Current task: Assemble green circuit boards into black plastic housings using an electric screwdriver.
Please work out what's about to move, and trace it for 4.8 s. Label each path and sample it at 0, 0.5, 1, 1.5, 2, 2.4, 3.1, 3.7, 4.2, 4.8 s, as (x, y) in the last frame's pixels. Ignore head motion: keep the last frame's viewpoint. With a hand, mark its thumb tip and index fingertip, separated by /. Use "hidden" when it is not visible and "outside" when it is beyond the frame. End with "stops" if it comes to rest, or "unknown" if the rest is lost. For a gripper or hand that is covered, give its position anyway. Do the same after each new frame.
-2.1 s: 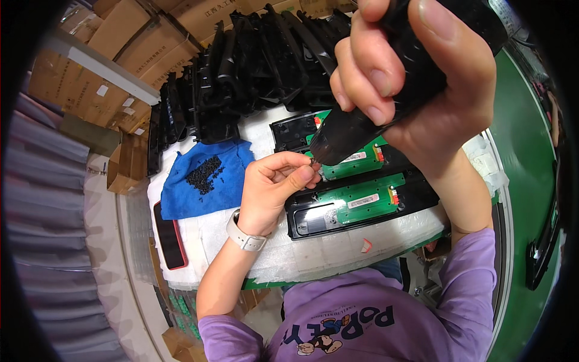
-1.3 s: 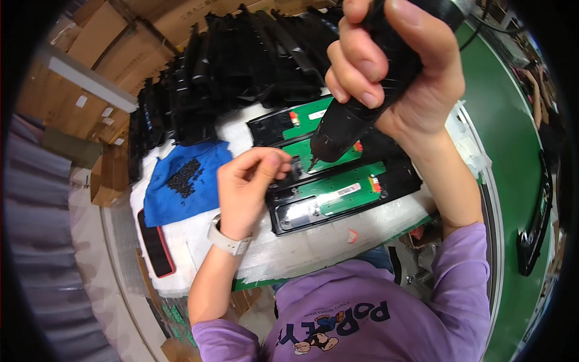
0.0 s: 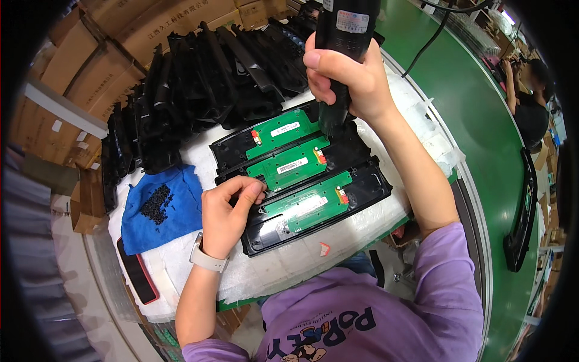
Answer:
black electric screwdriver: (342, 54) (347, 57) (370, 116) (360, 123) (359, 99) (349, 81) (346, 83) (370, 123) (347, 108) (290, 113)
left hand: (258, 186)/(261, 190) (263, 195)/(259, 193) (276, 200)/(279, 195) (280, 203)/(277, 200) (261, 193)/(263, 190) (260, 188)/(265, 184) (261, 188)/(263, 181) (280, 209)/(273, 198) (293, 218)/(284, 204) (292, 215)/(282, 209)
right hand: (308, 57)/(320, 73) (302, 81)/(310, 78) (457, 76)/(383, 52) (415, 76)/(334, 71) (356, 51)/(322, 58) (313, 83)/(308, 88) (301, 111)/(300, 104) (429, 65)/(355, 55) (299, 139)/(286, 120) (244, 163)/(253, 146)

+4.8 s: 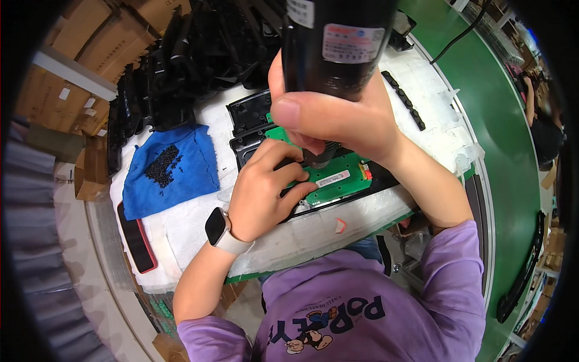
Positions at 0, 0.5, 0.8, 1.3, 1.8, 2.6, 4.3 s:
black electric screwdriver: (333, 63) (399, 94) (398, 86) (391, 92) (433, 111) (412, 94) (373, 105)
left hand: (309, 186)/(299, 177) (254, 149)/(247, 146) (173, 156)/(167, 150) (163, 138)/(162, 136) (270, 161)/(282, 157) (299, 184)/(304, 178) (297, 173)/(302, 158)
right hand: (276, 110)/(285, 96) (428, 104)/(369, 68) (414, 112)/(367, 74) (412, 97)/(365, 68) (528, 108)/(463, 47) (477, 55)/(412, 33) (291, 158)/(302, 123)

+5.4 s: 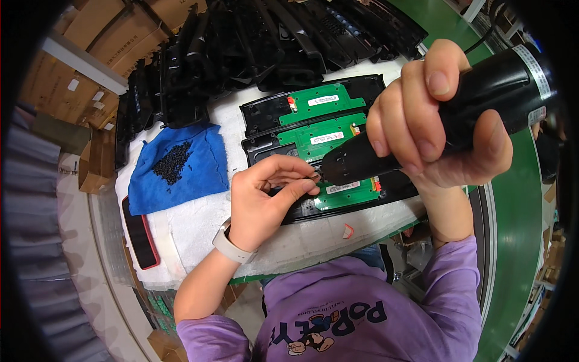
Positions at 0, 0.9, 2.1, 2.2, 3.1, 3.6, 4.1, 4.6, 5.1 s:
black electric screwdriver: (439, 118) (404, 119) (439, 112) (436, 113) (447, 144) (458, 95) (432, 83) (425, 90) (463, 124)
left hand: (308, 182)/(309, 170) (303, 172)/(306, 164) (304, 175)/(307, 160) (304, 177)/(307, 162) (291, 169)/(302, 161) (301, 171)/(306, 163) (299, 165)/(309, 173) (298, 165)/(304, 161) (314, 183)/(317, 175)
right hand: (523, 121)/(436, 51) (367, 181)/(339, 135) (504, 96)/(452, 59) (502, 96)/(445, 63) (520, 160)/(470, 93) (463, 75)/(412, 63) (390, 96)/(382, 100) (372, 124)/(373, 113) (508, 108)/(448, 71)

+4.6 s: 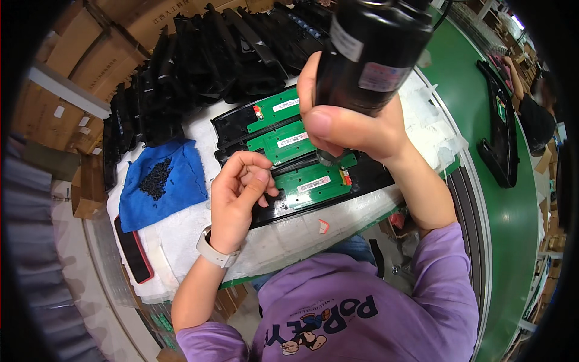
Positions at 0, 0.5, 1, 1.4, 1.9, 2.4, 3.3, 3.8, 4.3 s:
black electric screwdriver: (360, 77) (396, 100) (392, 99) (392, 100) (393, 77) (368, 78) (415, 95) (412, 90) (408, 115)
left hand: (264, 169)/(270, 164) (280, 184)/(283, 175) (283, 187)/(283, 179) (288, 195)/(291, 184) (310, 220)/(303, 173) (308, 215)/(304, 182) (161, 172)/(155, 171) (151, 169)/(150, 169) (267, 170)/(279, 173)
right hand: (308, 118)/(315, 108) (447, 71)/(371, 52) (442, 65)/(373, 50) (447, 61)/(383, 49) (358, 91)/(334, 83) (326, 109)/(326, 109) (463, 93)/(413, 66) (427, 101)/(377, 77) (500, 104)/(441, 48)

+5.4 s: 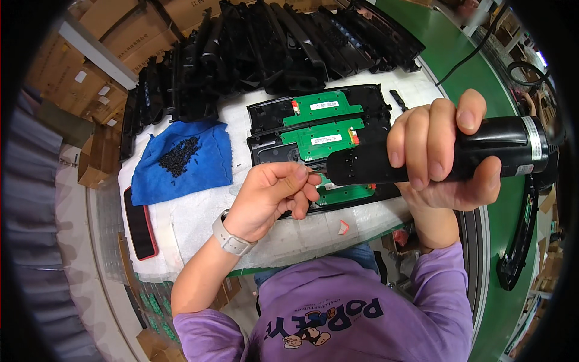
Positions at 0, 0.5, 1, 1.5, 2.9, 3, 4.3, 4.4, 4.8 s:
black electric screwdriver: (439, 154) (444, 133) (448, 118) (444, 127) (431, 151) (431, 146) (431, 136) (432, 140) (438, 137)
left hand: (302, 168)/(317, 180) (309, 184)/(316, 183) (307, 185)/(311, 187) (310, 185)/(312, 188) (320, 196)/(323, 195) (314, 196)/(317, 195) (309, 175)/(319, 180) (308, 176)/(318, 179) (312, 184)/(316, 173)
right hand: (502, 179)/(468, 122) (496, 136)/(444, 89) (417, 156)/(396, 118) (402, 176)/(393, 145) (501, 149)/(460, 105) (498, 139)/(455, 97) (369, 184)/(376, 149) (362, 186)/(376, 158) (486, 143)/(435, 96)

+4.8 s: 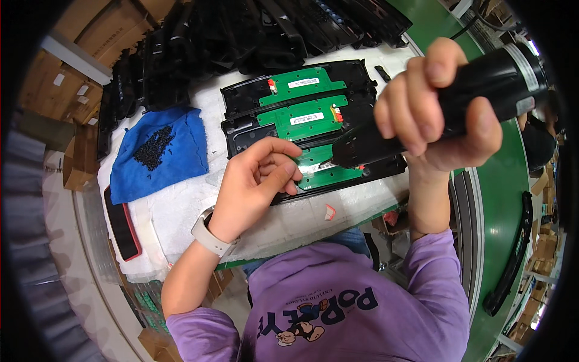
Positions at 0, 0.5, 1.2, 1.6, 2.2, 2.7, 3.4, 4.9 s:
black electric screwdriver: (439, 109) (432, 116) (427, 113) (431, 116) (436, 120) (437, 125) (455, 79) (426, 115)
left hand: (293, 167)/(297, 155) (300, 175)/(301, 158) (298, 178)/(303, 168) (300, 176)/(305, 166) (290, 168)/(296, 161) (296, 173)/(300, 167) (284, 162)/(290, 160) (294, 178)/(299, 168)
right hand: (497, 118)/(432, 61) (501, 120)/(456, 70) (495, 98)/(453, 61) (500, 106)/(454, 62) (509, 121)/(472, 73) (504, 134)/(463, 81) (454, 64)/(420, 52) (484, 87)/(451, 60)

